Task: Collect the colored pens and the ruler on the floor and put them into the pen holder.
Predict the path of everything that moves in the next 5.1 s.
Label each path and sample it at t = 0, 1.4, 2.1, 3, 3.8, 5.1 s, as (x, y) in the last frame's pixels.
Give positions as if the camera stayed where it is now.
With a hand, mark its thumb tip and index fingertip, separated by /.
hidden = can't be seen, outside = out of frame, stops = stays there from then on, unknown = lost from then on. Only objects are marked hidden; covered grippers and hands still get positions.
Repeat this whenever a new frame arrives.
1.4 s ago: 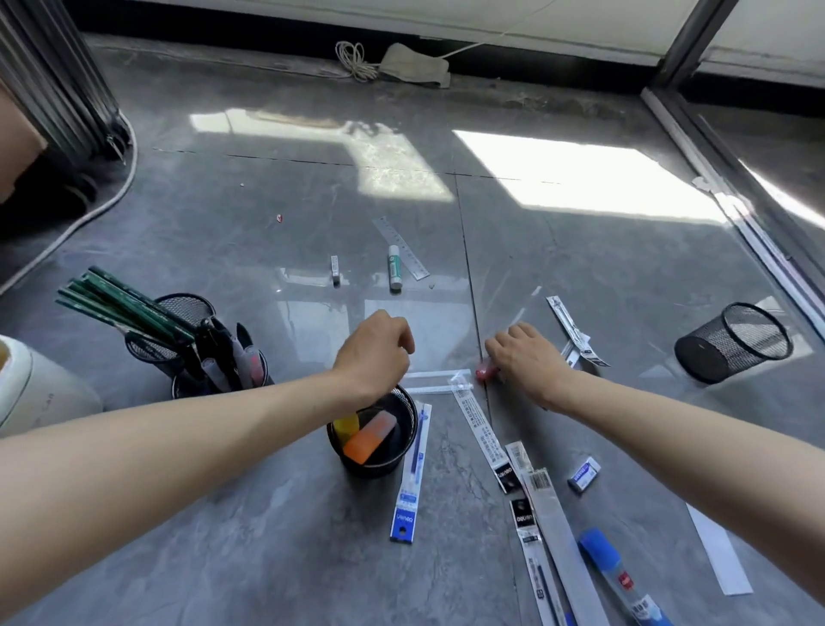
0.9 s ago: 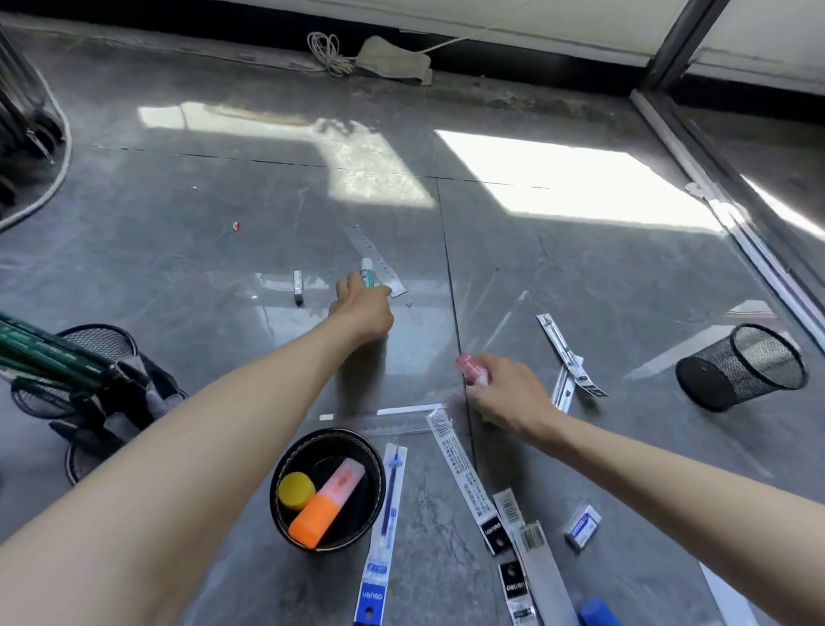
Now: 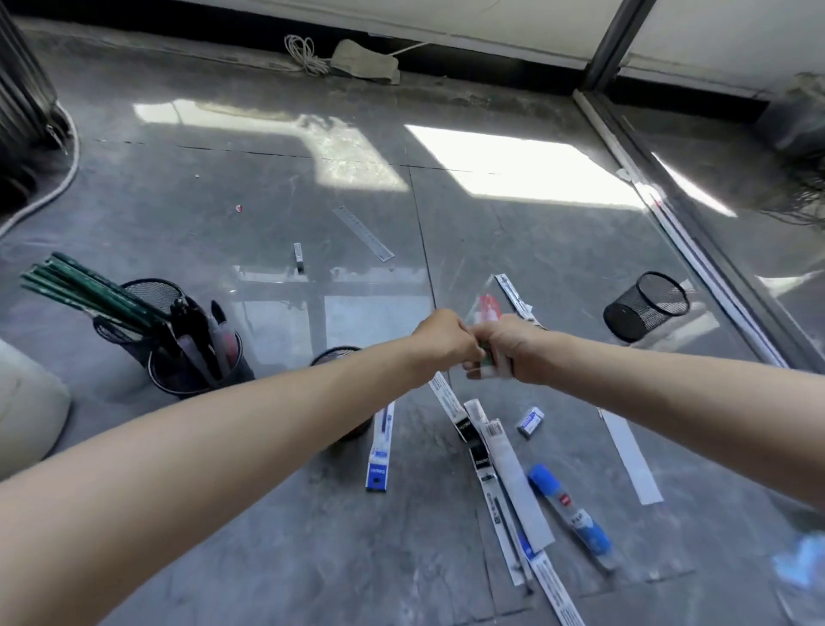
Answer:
green and white glue stick: (489, 360) hidden (371, 337) (359, 391) hidden (358, 397)
pink-capped glue tube: (490, 316) (444, 298) (385, 308) (373, 329) (346, 385) (346, 385)
blue-capped glue bottle: (571, 515) (421, 321) (339, 345) (339, 361) stops
ruler in white sleeve: (518, 484) (518, 484) (518, 484) (518, 484) (518, 484) (543, 470)
transparent ruler: (393, 352) (393, 352) (393, 352) (393, 352) (393, 352) (385, 387)
left hand: (479, 357)/(477, 358) (437, 280)/(434, 310) (343, 337)/(322, 337) (338, 371)/(343, 348) (388, 431)/(416, 418) (437, 369)/(445, 371)
right hand: (460, 344)/(464, 344) (398, 342)/(415, 344) (343, 317)/(362, 335) (332, 330)/(361, 343) (456, 401)/(454, 389) (509, 394)/(507, 420)

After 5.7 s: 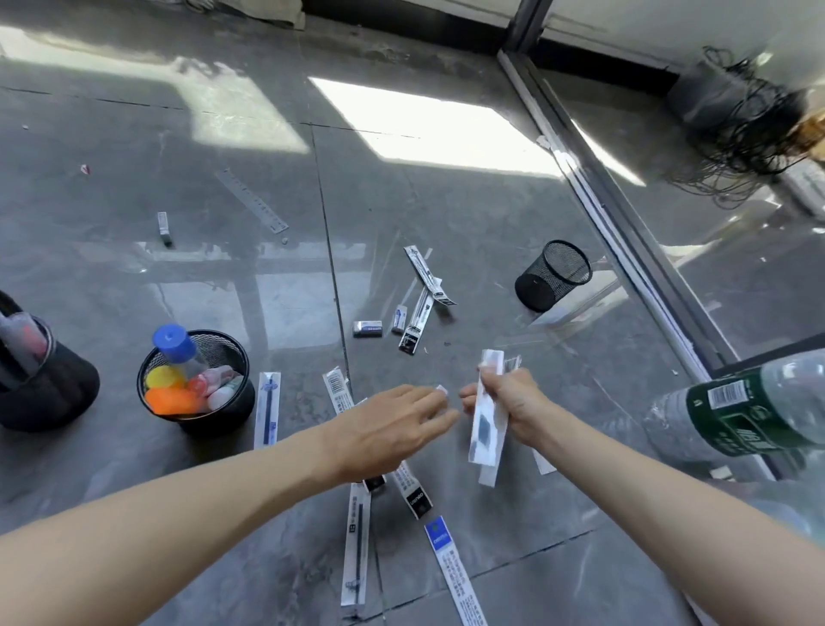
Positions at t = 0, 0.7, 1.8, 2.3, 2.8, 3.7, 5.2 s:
clear plastic ruler: (250, 199) (250, 199) hidden hidden (326, 290) (411, 348) (441, 358)
ruler in white sleeve: (496, 439) (524, 396) (441, 350) (434, 351) (438, 350) (408, 346) (442, 356)
ruler in white sleeve: (543, 459) (525, 396) hidden hidden hidden hidden hidden
small white eraser: (164, 227) (164, 227) (164, 227) (164, 227) (164, 227) (134, 224) hidden
left hand: (406, 423)/(449, 412) (364, 391)/(391, 384) (253, 212)/(254, 208) unknown
right hand: (480, 371)/(473, 378) (502, 392)/(505, 381) (414, 318)/(410, 313) (405, 322)/(401, 315) (412, 298)/(410, 314) (376, 308)/(383, 309) (429, 386)/(444, 382)

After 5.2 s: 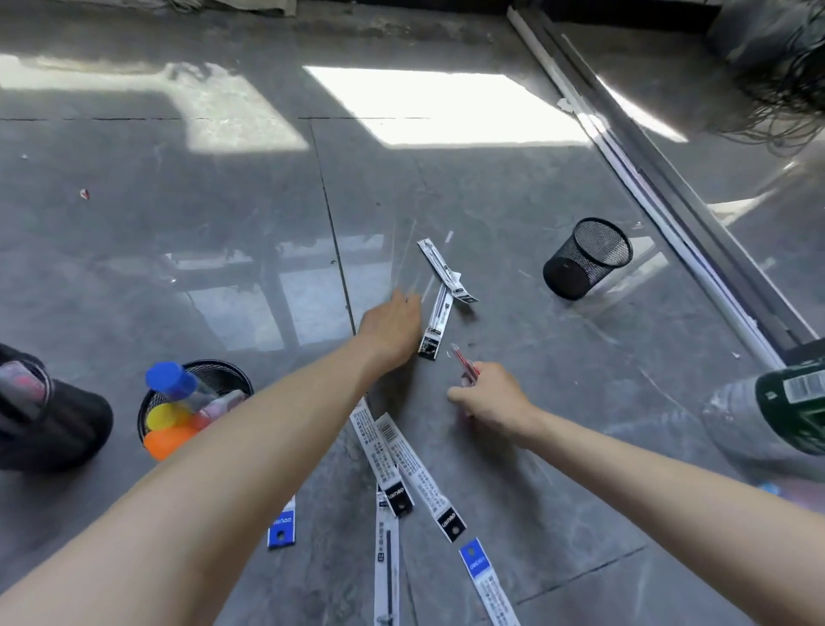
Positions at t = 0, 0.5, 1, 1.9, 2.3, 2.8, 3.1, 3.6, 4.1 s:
clear plastic ruler: (464, 365) (464, 400) (482, 395) (320, 346) (297, 352) (303, 367) (297, 362) (222, 356) (152, 337)
ruler in white sleeve: (464, 365) (464, 400) (482, 395) (320, 346) (297, 352) (303, 367) (297, 362) (244, 368) (164, 340)
left hand: (410, 319)/(410, 302) (352, 304)/(370, 300) (416, 318)/(409, 299) (191, 378)/(195, 363) (182, 360)/(199, 342) (206, 386)/(209, 309) (182, 350)/(200, 320) (151, 333)/(141, 270) (43, 323)/(46, 319)
right hand: (453, 395)/(470, 392) (422, 362)/(427, 366) (431, 376)/(445, 381) (238, 358)/(248, 355) (223, 360)/(236, 372) (228, 348)/(231, 363) (216, 340)/(217, 357) (127, 401)/(90, 392) (67, 411)/(77, 303)

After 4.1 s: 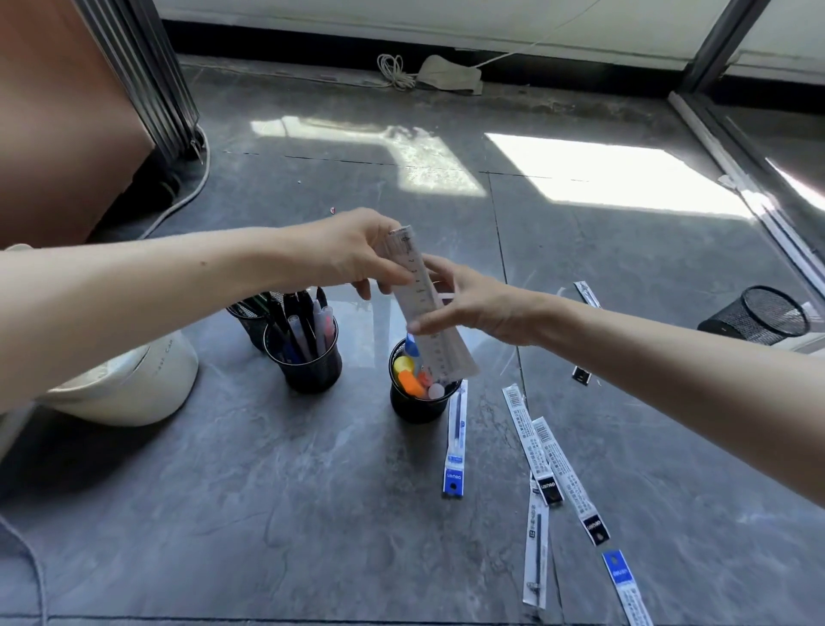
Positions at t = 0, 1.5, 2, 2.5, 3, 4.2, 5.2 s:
black mesh pen holder with orange highlighter: (423, 386) (424, 392) (418, 385) (388, 342) (380, 341) stops
green and white glue stick: (436, 390) (438, 394) (425, 395) (400, 372) (375, 350) stops
pink-capped glue tube: (424, 378) (430, 379) (414, 365) (398, 351) (382, 337) stops
blue-capped glue bottle: (414, 350) (427, 355) (418, 359) (392, 316) stops
clear plastic ruler: (425, 306) hidden (400, 324) (382, 288) stops
ruler in white sleeve: (432, 310) hidden (400, 324) (382, 288) stops
black-tipped refill packet: (532, 445) (532, 445) (532, 445) (532, 445) (532, 445) (532, 445) (585, 496)
bunch of refill packets: (586, 296) (586, 296) (586, 296) (586, 296) (586, 296) (568, 361) (656, 499)
left hand: (411, 278)/(417, 276) (416, 342)/(409, 343) (405, 328)/(391, 301) (372, 367)/(382, 347) (497, 375)/(508, 368) (566, 357)/(562, 362) (533, 441)/(532, 447)
right hand: (404, 334)/(395, 274) (426, 371)/(437, 330) (450, 384)/(437, 364) (424, 385)/(393, 344) (584, 367)/(576, 366) (580, 360)/(579, 357) (636, 524)/(665, 525)

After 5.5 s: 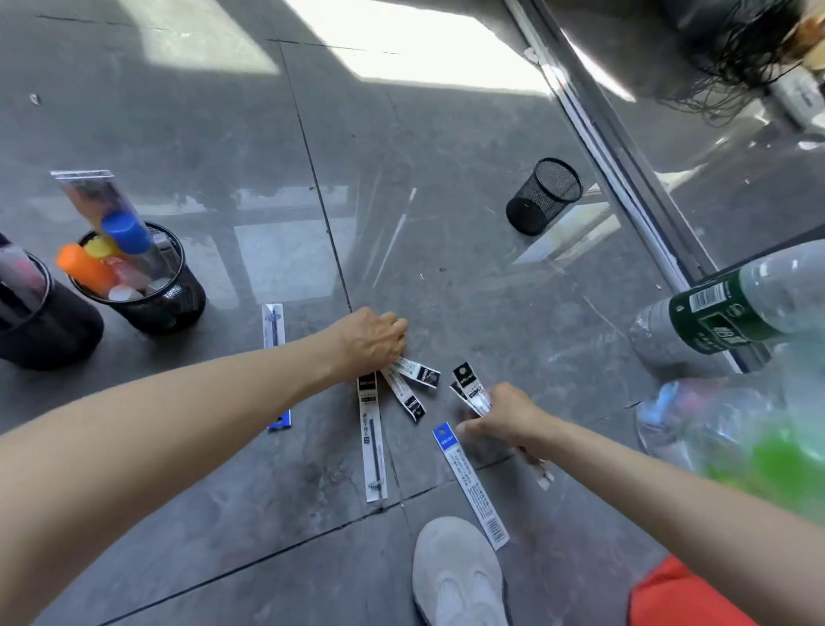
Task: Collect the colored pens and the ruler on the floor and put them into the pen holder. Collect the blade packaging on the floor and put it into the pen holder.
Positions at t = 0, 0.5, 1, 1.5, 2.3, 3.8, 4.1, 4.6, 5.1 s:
black mesh pen holder: (543, 196) (543, 196) (543, 196) (543, 196) (543, 196) (543, 196) (541, 195) (503, 208) (300, 265)
blue-tipped refill packet: (276, 361) (276, 361) (276, 361) (276, 361) (276, 361) (476, 259) hidden hidden hidden
blue-tipped refill packet: (470, 485) (470, 485) (470, 485) (461, 463) (435, 420) hidden hidden hidden hidden
black-tipped refill packet: (401, 391) (461, 401) hidden hidden hidden hidden hidden hidden hidden
black-tipped refill packet: (415, 370) (461, 400) hidden hidden hidden hidden hidden hidden hidden
black-tipped refill packet: (371, 436) (371, 436) (373, 445) (375, 451) (414, 424) hidden hidden hidden hidden
bunch of refill packets: (482, 403) (486, 395) (488, 425) (466, 413) (438, 411) (481, 261) (532, 181) (489, 188) (296, 278)
left hand: (394, 335)/(397, 337) (470, 398)/(475, 409) (376, 370)/(381, 375) (338, 402)/(366, 401) (361, 375)/(381, 378) (396, 280)/(399, 277) (411, 271)/(420, 268) (398, 260)/(410, 256) (257, 250)/(258, 241)
right hand: (458, 429)/(478, 427) (452, 347)/(460, 373) (455, 437)/(477, 438) (450, 422)/(450, 429) (394, 379)/(386, 389) (455, 249)/(464, 251) (552, 203)/(548, 205) (510, 197)/(510, 207) (303, 291)/(316, 293)

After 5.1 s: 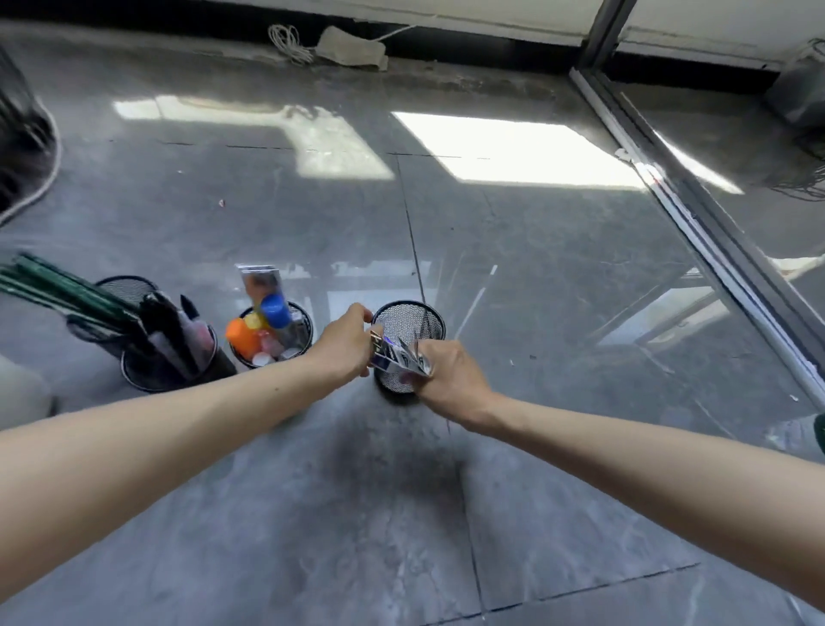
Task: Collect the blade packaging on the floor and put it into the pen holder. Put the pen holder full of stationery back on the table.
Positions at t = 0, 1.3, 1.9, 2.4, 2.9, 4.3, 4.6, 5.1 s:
black mesh pen holder with orange highlighter: (275, 336) (275, 336) (304, 351) (248, 289) hidden hidden hidden hidden
black mesh pen holder: (406, 346) (370, 383) (402, 346) (417, 279) hidden hidden hidden hidden
pink-capped glue tube: (269, 346) (269, 346) (295, 346) (234, 285) hidden hidden hidden hidden
blue-capped glue bottle: (281, 319) (281, 319) (311, 327) (254, 245) hidden hidden hidden hidden
clear plastic ruler: (262, 284) (262, 284) (310, 291) (246, 195) hidden hidden hidden hidden
ruler in white sleeve: (262, 284) (262, 284) (310, 291) (246, 195) hidden hidden hidden hidden
bunch of refill packets: (401, 358) (355, 354) (386, 324) (407, 237) hidden hidden hidden hidden
left hand: (371, 331)/(372, 322) (310, 378)/(311, 394) (287, 359)/(295, 352) (214, 304)/(227, 296) unknown
right hand: (407, 371)/(421, 377) (375, 392)/(404, 328) (430, 352)/(410, 341) (471, 302)/(441, 277) unknown

